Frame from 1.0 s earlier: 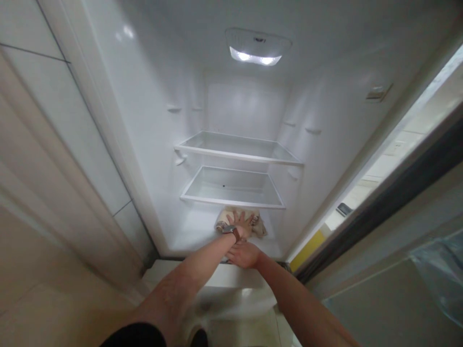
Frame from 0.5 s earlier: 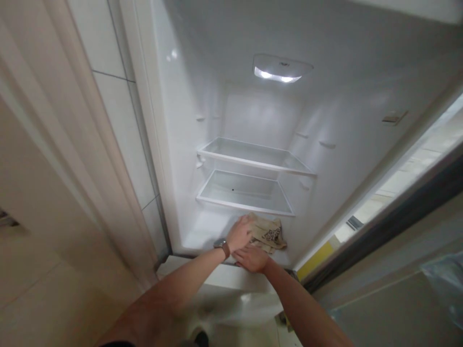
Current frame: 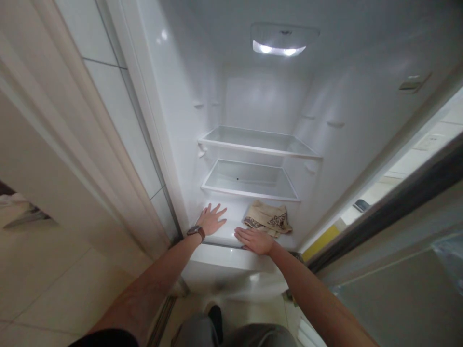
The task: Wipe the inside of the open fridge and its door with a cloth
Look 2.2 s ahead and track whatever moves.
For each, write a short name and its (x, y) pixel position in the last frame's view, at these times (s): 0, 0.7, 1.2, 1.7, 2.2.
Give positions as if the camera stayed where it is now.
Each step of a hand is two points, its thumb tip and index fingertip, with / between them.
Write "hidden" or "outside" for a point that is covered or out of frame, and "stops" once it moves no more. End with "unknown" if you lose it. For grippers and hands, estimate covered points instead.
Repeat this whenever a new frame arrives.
beige patterned cloth: (268, 219) (268, 219) (268, 218) (242, 220) (283, 170)
right hand: (243, 248)/(234, 236) (243, 248)/(235, 236) (247, 222)/(255, 211) (247, 223)/(244, 217) (288, 186)/(282, 173)

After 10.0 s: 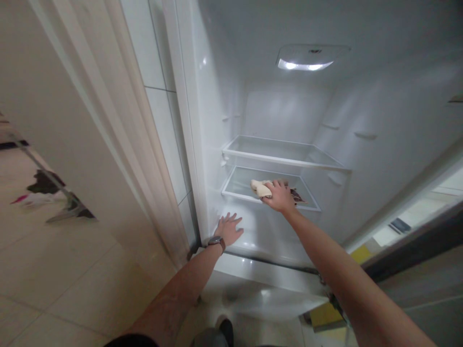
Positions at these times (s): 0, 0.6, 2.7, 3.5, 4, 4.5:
beige patterned cloth: (273, 191) (272, 191) hidden (247, 187) (246, 184) (248, 173)

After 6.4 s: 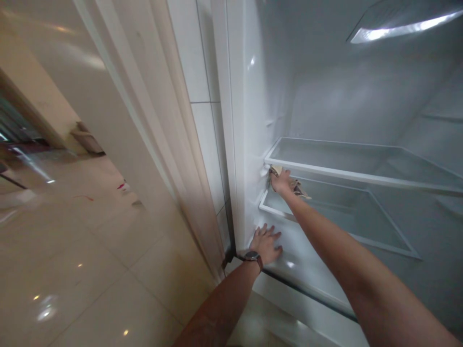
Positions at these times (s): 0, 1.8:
beige patterned cloth: (287, 181) (278, 194)
right hand: (272, 173)/(276, 170) (279, 198)/(273, 192)

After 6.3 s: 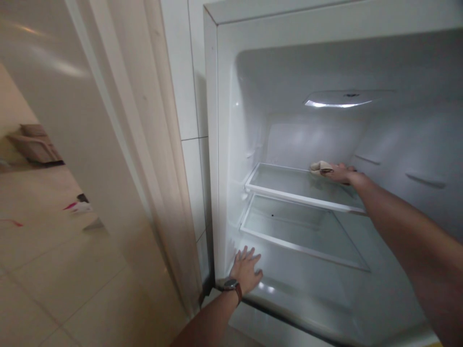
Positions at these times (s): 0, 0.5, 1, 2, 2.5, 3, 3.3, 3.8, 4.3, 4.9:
beige patterned cloth: hidden hidden (328, 170) (328, 170) (329, 172) (327, 176) (325, 181) (319, 187) (316, 184) (314, 183)

